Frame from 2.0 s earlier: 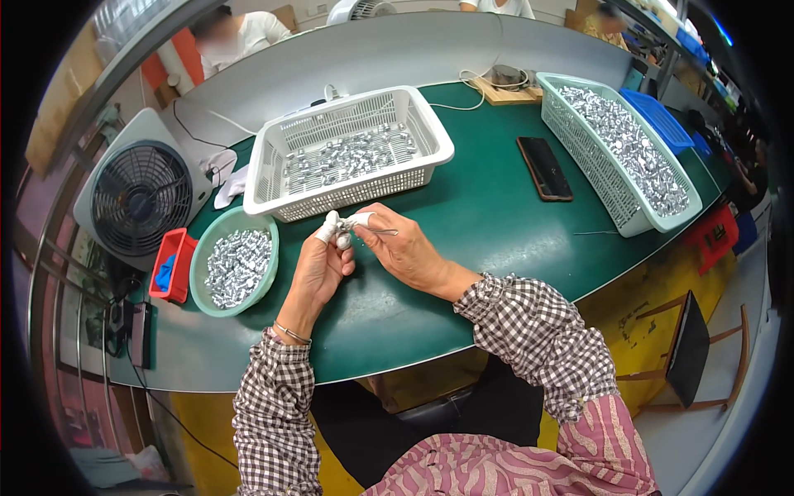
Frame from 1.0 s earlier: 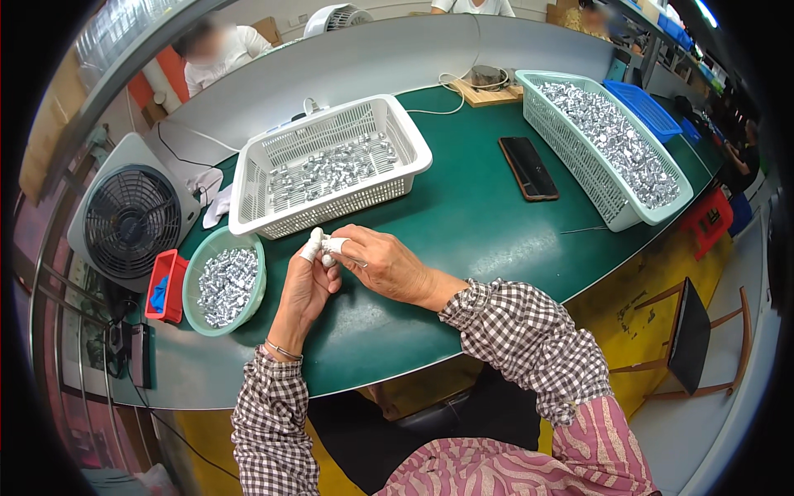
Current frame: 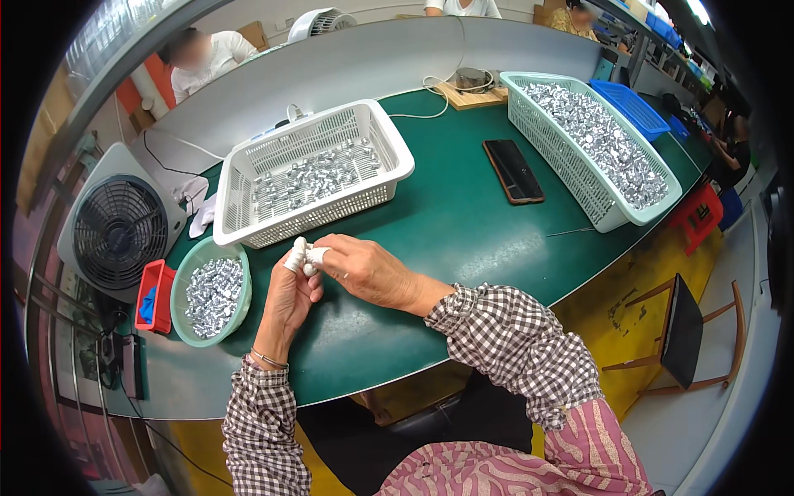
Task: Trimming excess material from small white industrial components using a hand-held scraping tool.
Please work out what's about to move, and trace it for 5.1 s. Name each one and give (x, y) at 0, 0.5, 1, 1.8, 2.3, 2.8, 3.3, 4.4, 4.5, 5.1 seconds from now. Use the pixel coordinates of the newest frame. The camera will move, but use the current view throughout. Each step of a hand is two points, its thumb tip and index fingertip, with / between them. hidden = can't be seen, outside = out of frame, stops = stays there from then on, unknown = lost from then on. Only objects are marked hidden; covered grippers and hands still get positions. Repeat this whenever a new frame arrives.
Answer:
thin metal scraping tool: (328, 267) (326, 271) (327, 266) hidden hidden (326, 249) (332, 258) (345, 226) (346, 226) (355, 220)
left hand: (298, 242)/(312, 253) (296, 242)/(313, 254) (298, 241)/(314, 255) (294, 244)/(310, 254) (302, 249)/(315, 253) (303, 248)/(316, 253) (306, 248)/(318, 255) (303, 267)/(291, 262) (305, 271)/(293, 265) (288, 214)/(279, 210)
right hand: (323, 270)/(318, 262) (320, 272)/(314, 261) (321, 271)/(315, 261) (317, 264)/(314, 257) (322, 265)/(318, 258) (325, 264)/(323, 257) (324, 261)/(323, 256) (334, 236)/(341, 237) (335, 236)/(342, 237) (341, 230)/(347, 231)

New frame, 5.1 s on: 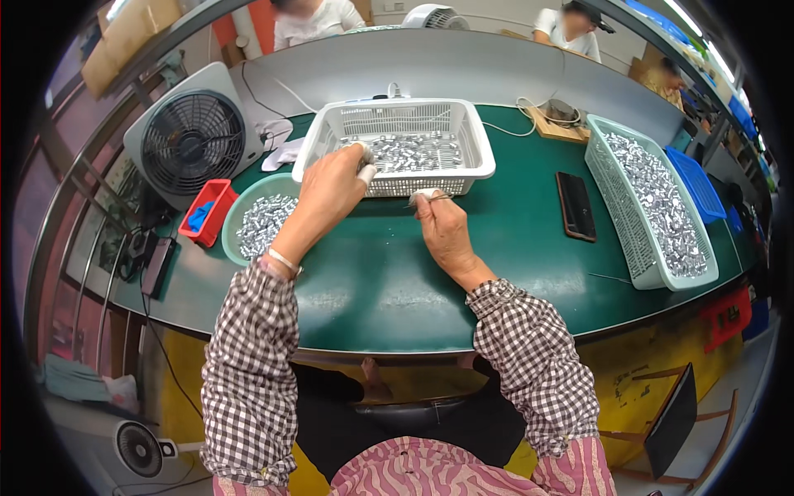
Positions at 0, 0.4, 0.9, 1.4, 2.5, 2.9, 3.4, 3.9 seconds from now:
thin metal scraping tool: (429, 200) (434, 196) (436, 195) (431, 195) (483, 173) (448, 188) (421, 201) (428, 229)
small silver metal part: hidden hidden hidden hidden (474, 261) (433, 237) (378, 206) (388, 213)
left hand: (371, 174)/(363, 168) (344, 155)/(341, 147) (294, 202)/(293, 194) (296, 192)/(294, 187) (469, 268)/(467, 253) (450, 264)/(442, 254) (372, 208)/(381, 200) (378, 211)/(386, 204)
right hand: (414, 204)/(419, 207) (424, 194)/(426, 201) (426, 196)/(428, 204) (422, 194)/(423, 201) (485, 163)/(470, 174) (461, 172)/(447, 184) (426, 196)/(419, 207) (413, 222)/(407, 213)

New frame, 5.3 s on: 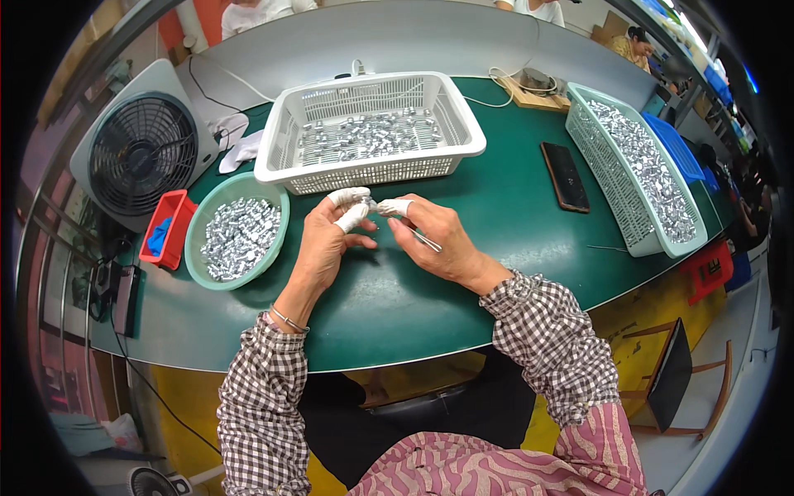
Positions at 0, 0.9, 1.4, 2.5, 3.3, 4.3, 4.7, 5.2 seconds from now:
thin metal scraping tool: (412, 229) (376, 251) (384, 217) (363, 233) (373, 249) (388, 234) (388, 235) (395, 208)
small silver metal part: (370, 205) (358, 214) (355, 206) (357, 214) (352, 209) (361, 207) (363, 209) (357, 203)
left hand: (365, 208)/(367, 196) (346, 202)/(369, 213) (345, 201)/(369, 210) (345, 205)/(371, 214) (338, 203)/(365, 206) (348, 202)/(373, 205) (346, 199)/(370, 204) (344, 196)/(368, 202)
right hand: (395, 226)/(391, 216) (376, 238)/(388, 242) (360, 211)/(360, 232) (364, 249)/(374, 242) (364, 240)/(377, 241) (369, 219)/(381, 226) (368, 221)/(380, 225) (372, 210)/(367, 206)

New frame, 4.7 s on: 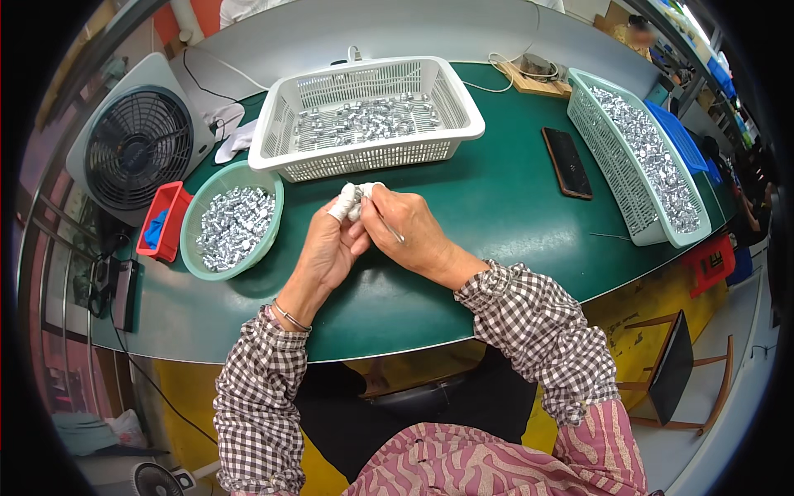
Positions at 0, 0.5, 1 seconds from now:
thin metal scraping tool: (385, 221) (391, 194) (418, 166)
right hand: (364, 207)/(376, 211) (368, 196)/(362, 192) (407, 163)/(389, 173)

